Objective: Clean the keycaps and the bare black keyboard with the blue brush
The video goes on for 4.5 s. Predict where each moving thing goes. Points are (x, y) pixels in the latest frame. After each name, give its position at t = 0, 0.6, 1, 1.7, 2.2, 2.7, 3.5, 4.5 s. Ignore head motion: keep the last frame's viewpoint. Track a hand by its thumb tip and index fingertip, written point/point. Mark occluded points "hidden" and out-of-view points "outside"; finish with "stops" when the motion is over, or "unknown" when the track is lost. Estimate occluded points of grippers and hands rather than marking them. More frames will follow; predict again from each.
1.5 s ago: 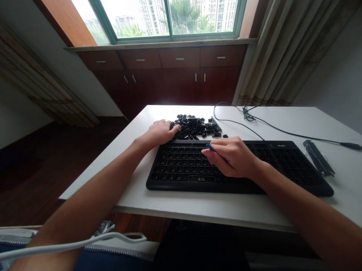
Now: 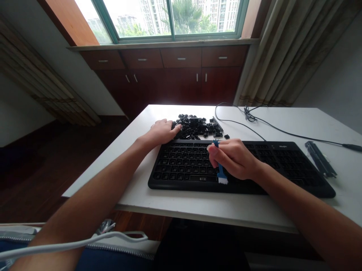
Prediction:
blue brush with white bristles: (219, 163) (217, 152) (219, 164) (215, 157) (217, 157) (213, 162) (214, 157) (215, 158)
right hand: (211, 150)/(215, 169) (210, 149)/(213, 159) (213, 149)/(216, 169) (209, 151)/(208, 162) (211, 149)/(211, 168) (205, 155)/(208, 167) (208, 151)/(207, 166) (211, 146)/(207, 162)

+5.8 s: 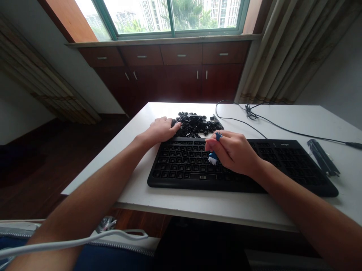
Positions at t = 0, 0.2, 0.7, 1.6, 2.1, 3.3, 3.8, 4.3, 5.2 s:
right hand: (208, 142)/(208, 151) (210, 141)/(209, 150) (209, 141)/(210, 153) (212, 137)/(210, 151) (216, 134)/(211, 148) (217, 137)/(210, 153) (211, 137)/(210, 147) (215, 137)/(210, 151) (216, 137)/(210, 151)

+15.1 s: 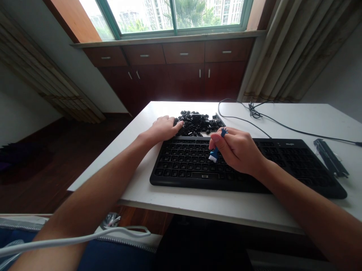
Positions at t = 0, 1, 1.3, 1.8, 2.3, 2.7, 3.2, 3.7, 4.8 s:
blue brush with white bristles: (218, 146) (221, 143) (221, 147) (220, 146) (221, 151) (218, 153) (220, 148) (218, 155) (220, 151)
right hand: (213, 138)/(212, 150) (215, 134)/(214, 148) (217, 135)/(214, 151) (214, 137)/(214, 150) (218, 139)/(216, 157) (213, 142)/(213, 155) (215, 138)/(214, 152) (212, 144)/(214, 158) (216, 144)/(215, 158)

